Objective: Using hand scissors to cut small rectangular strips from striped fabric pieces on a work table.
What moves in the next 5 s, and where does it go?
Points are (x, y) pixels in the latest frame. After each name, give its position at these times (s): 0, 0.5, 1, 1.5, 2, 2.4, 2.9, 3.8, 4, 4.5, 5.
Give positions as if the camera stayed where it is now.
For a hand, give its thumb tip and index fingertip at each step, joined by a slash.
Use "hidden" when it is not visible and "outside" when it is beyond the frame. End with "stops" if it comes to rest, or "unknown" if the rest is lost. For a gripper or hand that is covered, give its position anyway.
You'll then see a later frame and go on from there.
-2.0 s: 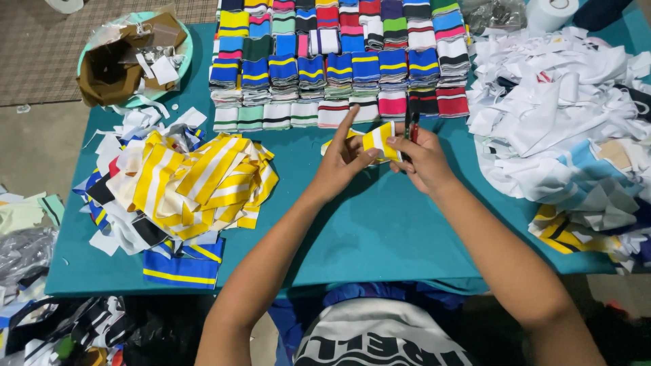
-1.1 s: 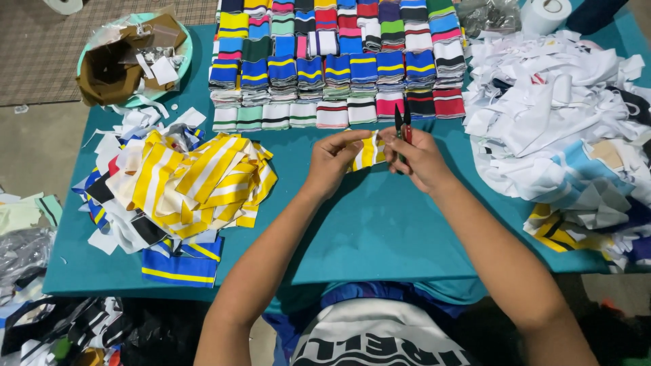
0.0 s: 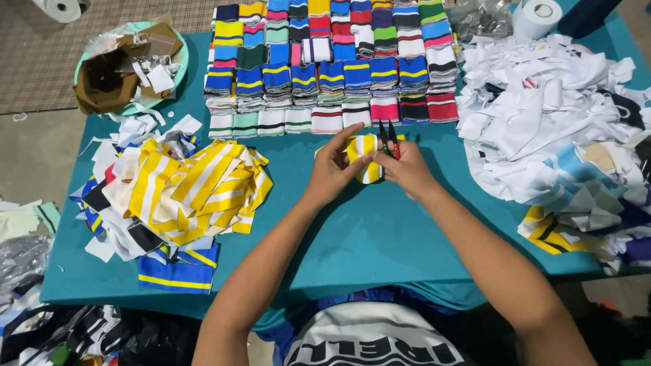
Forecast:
yellow and white striped fabric strip: (365, 157) (362, 153) (356, 155) (354, 152) (338, 133) stops
red-handled thread snips: (390, 143) (389, 141) (388, 142) (390, 141) (377, 160) (371, 166) stops
left hand: (368, 161)/(361, 126) (364, 156)/(361, 126) (362, 151)/(363, 133) (355, 143)/(357, 125) (342, 138)/(322, 100) (352, 145)/(316, 99) (356, 148)/(313, 102) (358, 151)/(316, 103) (359, 151)/(316, 103) (359, 152)/(317, 104) (354, 147)/(306, 102)
right hand: (368, 151)/(367, 152) (368, 154)/(368, 152) (368, 154)/(368, 148) (368, 154)/(368, 147) (381, 139)/(362, 152) (370, 151)/(358, 152) (367, 153)/(357, 162) stops

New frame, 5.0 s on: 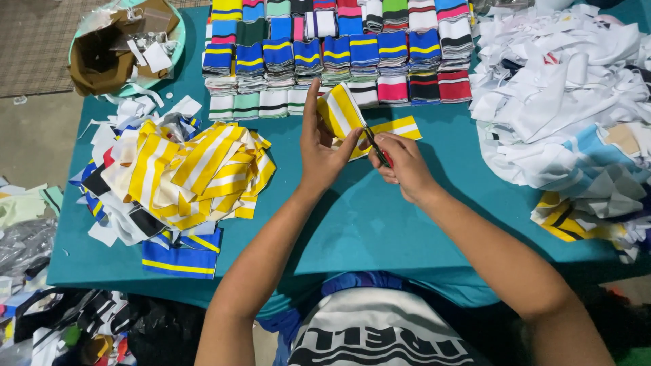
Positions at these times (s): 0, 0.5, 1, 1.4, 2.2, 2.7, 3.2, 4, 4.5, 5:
yellow and white striped fabric strip: (343, 114) (349, 116) (348, 115) (353, 118) (356, 121) (364, 133) (348, 125) (359, 130) (352, 125) (361, 130)
red-handled thread snips: (376, 148) (377, 147) (377, 146) (378, 146) (405, 121) (408, 122) (379, 143) stops
left hand: (360, 130)/(309, 80) (367, 136)/(319, 81) (365, 135)/(316, 81) (372, 140)/(326, 82) (373, 142)/(320, 80) (376, 139)/(365, 103) (354, 125)/(345, 98) (372, 140)/(358, 100) (366, 135)/(345, 93) (378, 144)/(354, 96)
right hand: (375, 136)/(363, 146) (376, 136)/(363, 137) (377, 136)/(364, 137) (376, 134)/(366, 138) (385, 126)/(379, 124) (377, 132)/(383, 126) (386, 125)/(364, 142) (380, 126)/(373, 155) (382, 125)/(371, 156) (387, 129)/(371, 144)

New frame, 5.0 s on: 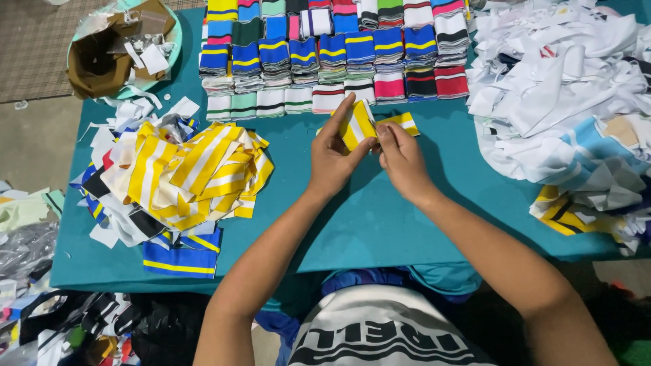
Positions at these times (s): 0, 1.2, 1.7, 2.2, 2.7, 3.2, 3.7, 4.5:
yellow and white striped fabric strip: (358, 127) (356, 124) (355, 122) (341, 107) (350, 121) (359, 123) stops
left hand: (375, 141)/(351, 93) (374, 140)/(345, 91) (372, 137)/(342, 88) (359, 117)/(326, 73) (369, 135)/(342, 88) (376, 142)/(353, 93) (374, 139)/(347, 90) (380, 146)/(354, 93)
right hand: (384, 126)/(369, 141) (383, 123)/(371, 144) (383, 123)/(371, 144) (394, 118)/(374, 126) (381, 125)/(369, 151) (386, 122)/(371, 136) stops

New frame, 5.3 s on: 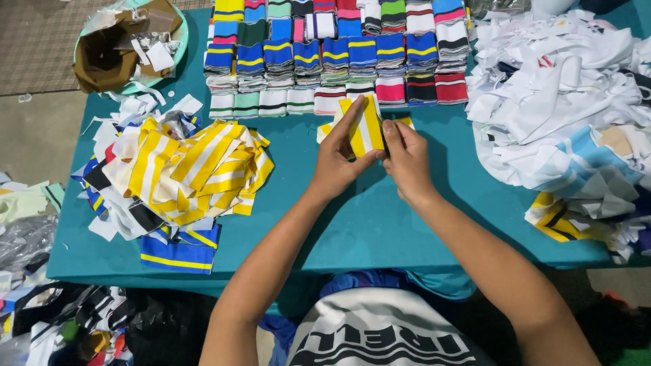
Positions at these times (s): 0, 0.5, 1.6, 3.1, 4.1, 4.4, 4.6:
yellow and white striped fabric strip: (364, 128) (363, 126) (367, 130) (391, 155) (369, 141) (367, 139) (360, 134)
red-handled thread snips: (384, 139) (385, 140) (388, 142) (427, 135) (396, 121) (398, 117) (394, 120)
left hand: (384, 153)/(362, 97) (383, 153)/(360, 96) (386, 157)/(364, 98) (345, 117)/(352, 108) (366, 136)/(363, 102) (366, 136)/(362, 110) (358, 131)/(349, 99)
right hand: (388, 123)/(375, 131) (387, 121)/(376, 138) (390, 119)/(378, 134) (412, 159)/(405, 146) (376, 128)/(378, 128) (389, 119)/(379, 126) (404, 111)/(381, 121)

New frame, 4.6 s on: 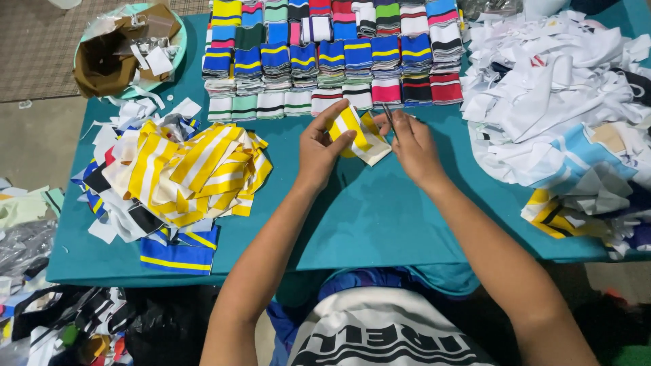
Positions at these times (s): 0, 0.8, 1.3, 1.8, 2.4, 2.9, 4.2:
red-handled thread snips: (390, 120) (375, 138) (373, 133) stops
left hand: (354, 131)/(345, 100) (366, 143)/(352, 99) (370, 144)/(351, 96) (372, 147)/(353, 98) (375, 150)/(355, 98) stops
right hand: (399, 110)/(377, 121) (381, 123)/(364, 136) (377, 126)/(364, 135) (379, 121)/(366, 143) (377, 121)/(365, 134) (377, 126)/(366, 135) (381, 122)/(368, 143)

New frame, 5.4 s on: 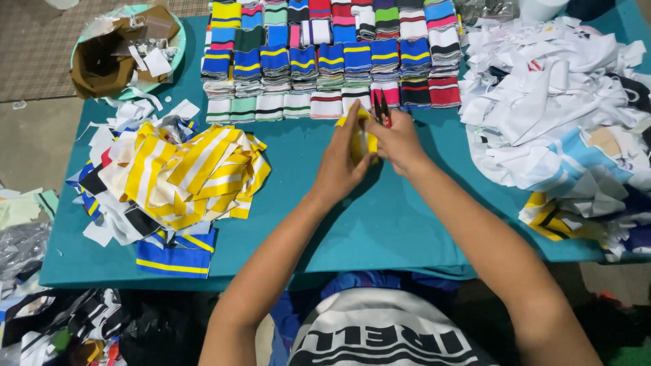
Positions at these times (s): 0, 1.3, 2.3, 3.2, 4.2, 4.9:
yellow and white striped fabric strip: (361, 137) (356, 93) (359, 139) (342, 118) (352, 123) (357, 126)
red-handled thread snips: (381, 110) (378, 47) (390, 122) (367, 133) (372, 131) (375, 129)
left hand: (374, 154)/(356, 102) (457, 197)/(464, 190) (358, 123)/(338, 103) (351, 121)/(339, 83) (366, 131)/(349, 87) (372, 137)/(357, 92)
right hand: (360, 118)/(364, 121) (360, 61)/(365, 62) (370, 128)/(370, 130) (378, 123)/(362, 135) (377, 120)/(365, 140) (379, 119)/(364, 131)

